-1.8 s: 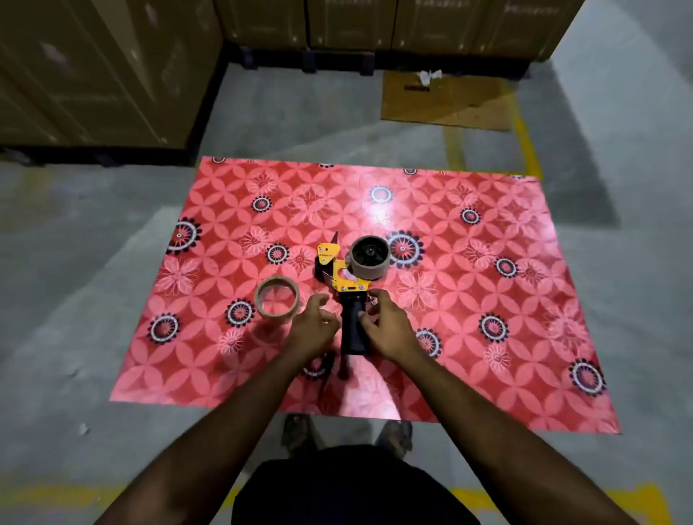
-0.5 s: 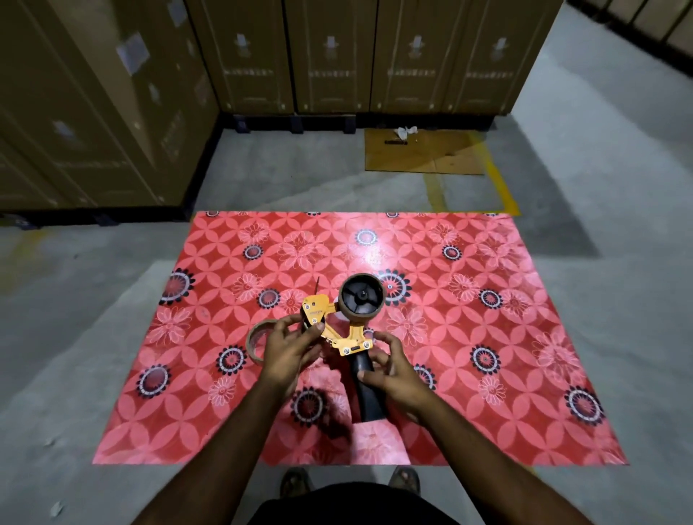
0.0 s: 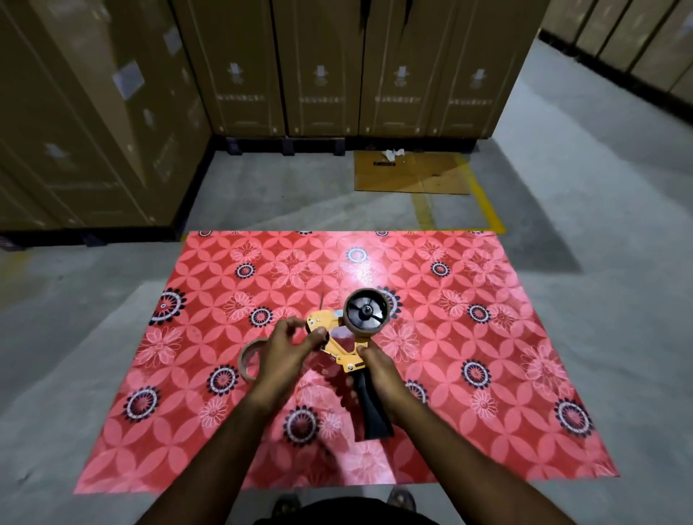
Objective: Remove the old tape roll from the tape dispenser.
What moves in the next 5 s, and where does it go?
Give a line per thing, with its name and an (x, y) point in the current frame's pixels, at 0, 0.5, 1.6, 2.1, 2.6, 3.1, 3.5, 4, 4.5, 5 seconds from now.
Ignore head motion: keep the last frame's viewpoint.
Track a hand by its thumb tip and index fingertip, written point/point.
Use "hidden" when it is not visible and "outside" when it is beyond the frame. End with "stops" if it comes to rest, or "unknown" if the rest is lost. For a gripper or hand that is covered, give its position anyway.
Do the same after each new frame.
yellow and black tape dispenser: (349, 357) (350, 404) (364, 387) (365, 388) (366, 388) (365, 390) (366, 393) (370, 393) stops
brown tape roll: (366, 311) (342, 352) (335, 352) (333, 356) (335, 355) (333, 355) (335, 357) (337, 358) stops
left hand: (323, 330)/(309, 320) (324, 341)/(330, 339) (319, 349)/(322, 347) (323, 354)/(318, 355) (327, 350)/(321, 351) (323, 353)/(316, 355) (323, 353)/(319, 357) (326, 357)/(325, 359) stops
right hand: (358, 349)/(346, 348) (357, 389)/(352, 394) (339, 347)/(354, 353) (335, 351)/(351, 353) (339, 351)/(353, 353) (340, 352)/(354, 347) (348, 354)/(358, 356) (341, 355)/(357, 348) (338, 355)/(358, 347) (345, 348)/(355, 349)

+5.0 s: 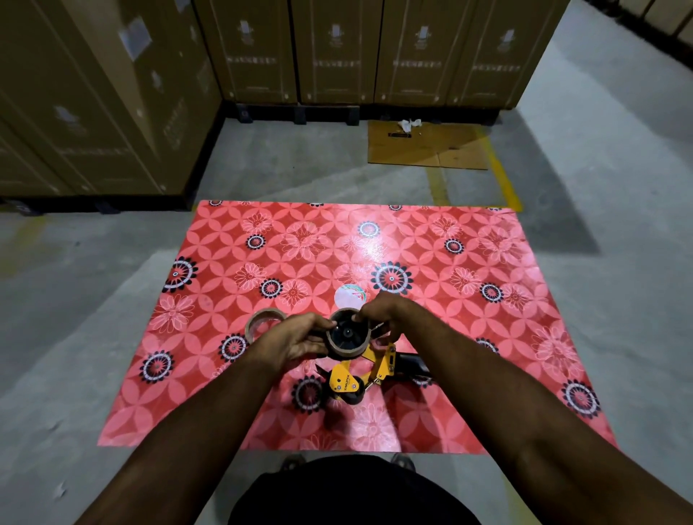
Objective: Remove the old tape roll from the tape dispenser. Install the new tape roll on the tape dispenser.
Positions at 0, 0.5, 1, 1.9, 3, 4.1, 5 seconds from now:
yellow and black tape dispenser: (380, 368) (381, 368) (388, 373) (382, 358) (391, 354) (348, 360) (343, 356)
brown tape roll: (348, 333) (349, 332) (357, 339) (347, 322) (464, 290) (457, 295) (457, 295)
clear tape roll: (266, 328) (266, 328) (266, 328) (266, 328) (266, 328) (272, 331) (255, 313)
left hand: (333, 329)/(337, 331) (337, 324)/(338, 329) (341, 332)/(340, 338) (338, 304)/(339, 314) (391, 321)/(395, 314) (265, 333)/(275, 326) (226, 314)/(232, 319)
right hand: (354, 322)/(364, 323) (352, 327)/(363, 329) (362, 327)/(373, 326) (359, 317)/(358, 315) (441, 310)/(440, 305) (350, 321)/(387, 315) (261, 321)/(268, 311)

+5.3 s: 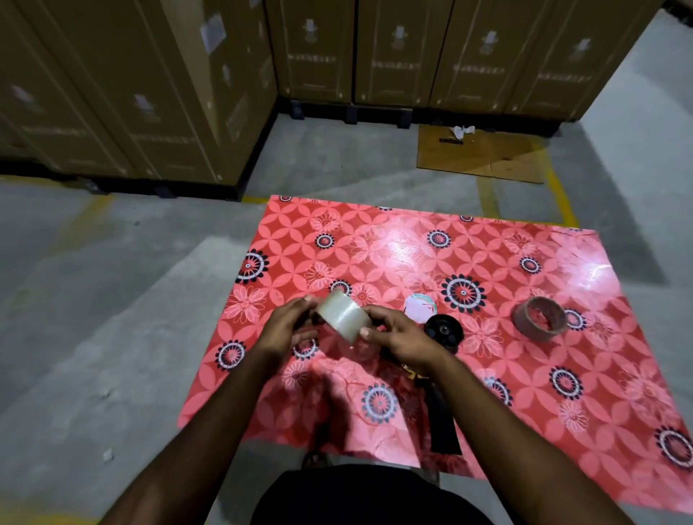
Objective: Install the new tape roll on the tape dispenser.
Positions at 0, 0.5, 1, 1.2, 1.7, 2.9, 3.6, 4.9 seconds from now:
clear tape roll: (342, 315) (368, 314) (379, 318) (381, 316) (380, 298) (381, 309) (390, 305) (385, 304)
left hand: (310, 300)/(322, 306) (348, 309)/(351, 296) (365, 306)/(368, 295) (374, 315)/(375, 310) (374, 311)/(374, 316) (377, 302)/(376, 302) (385, 326)/(387, 301) (379, 306)/(371, 273)
right hand: (358, 332)/(349, 317) (373, 318)/(370, 308) (396, 313)/(384, 313) (400, 303)/(390, 296) (389, 318)/(395, 275) (393, 324)/(391, 284) (397, 297)/(410, 290) (390, 317)/(386, 298)

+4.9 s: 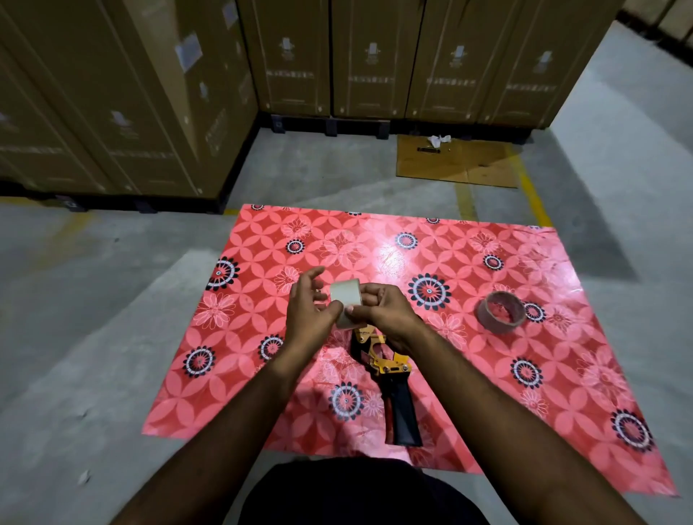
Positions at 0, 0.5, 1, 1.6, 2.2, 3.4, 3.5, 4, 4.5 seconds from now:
clear tape roll: (346, 302) (349, 303) (350, 311) (355, 305) (378, 307) (414, 320) stops
left hand: (337, 303)/(329, 271) (336, 293)/(338, 294) (318, 279)/(328, 288) (325, 284)/(324, 287) (328, 293)/(332, 295) (333, 315)/(342, 317) (329, 323)/(333, 330) (429, 347)/(418, 290) (426, 340)/(415, 295)
right hand: (348, 313)/(345, 296) (349, 324)/(347, 296) (348, 333)/(348, 291) (348, 338)/(353, 285) (390, 320)/(379, 286) (419, 303)/(413, 293) (418, 301)/(412, 293) (419, 297)/(412, 289) (420, 298)/(418, 297)

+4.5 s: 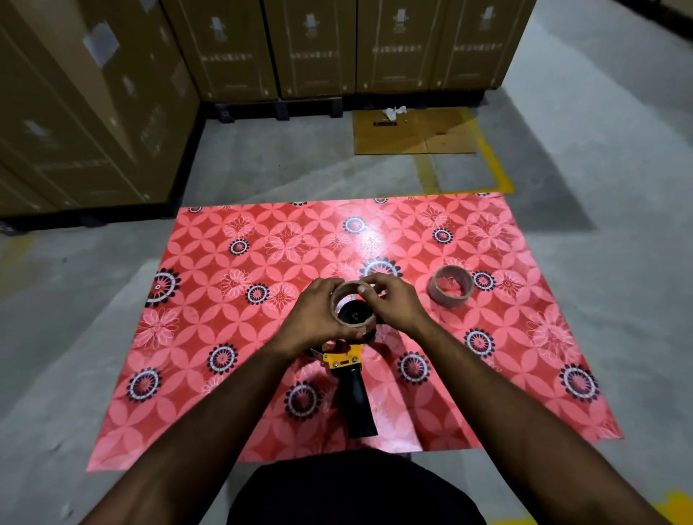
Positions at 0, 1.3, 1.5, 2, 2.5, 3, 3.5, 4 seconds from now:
clear tape roll: (354, 306) (355, 311) (353, 312) (355, 309) (353, 312) (356, 313) (352, 313) (353, 324)
left hand: (367, 331)/(354, 285) (355, 335)/(353, 293) (355, 335)/(352, 296) (348, 330)/(353, 299) (350, 335)/(350, 292) (348, 335)/(348, 288) (354, 336)/(355, 294) (350, 344)/(350, 313)
right hand: (361, 287)/(360, 285) (351, 334)/(358, 303) (352, 337)/(358, 303) (350, 329)/(357, 304) (362, 298)/(362, 299) (372, 311)/(368, 312) (355, 340)/(348, 293) (350, 352)/(347, 309)

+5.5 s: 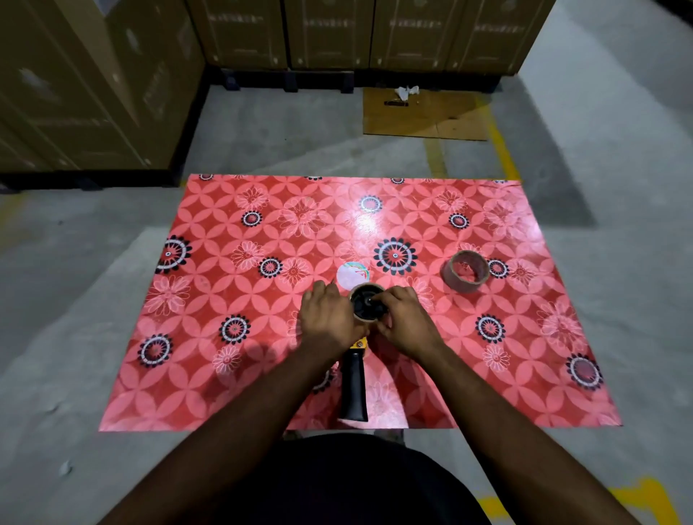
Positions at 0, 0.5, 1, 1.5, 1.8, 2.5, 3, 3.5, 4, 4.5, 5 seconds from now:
yellow and black tape dispenser: (356, 343) (345, 341) (345, 341) (345, 341) (345, 341) (343, 338) (341, 340) stops
clear tape roll: (367, 303) (367, 301) (369, 304) (367, 303) (367, 303) (362, 304) (358, 301) (357, 300) (356, 298) stops
left hand: (370, 322)/(342, 309) (315, 342)/(323, 327) (320, 348)/(315, 353) (354, 322)/(347, 323) (356, 320)/(340, 314) (319, 316)/(319, 319) (320, 321)/(320, 328) (314, 322)/(309, 328) (302, 332)/(298, 335) (293, 335)/(296, 338) (295, 339)/(294, 338)
right hand: (379, 324)/(377, 301) (355, 334)/(355, 318) (343, 346)/(349, 336) (383, 326)/(374, 311) (373, 326)/(370, 315) (378, 327)/(372, 316) (353, 321)/(357, 313) (365, 319)/(363, 307) (366, 319)/(361, 303) (352, 322)/(354, 309) (349, 315)/(351, 301)

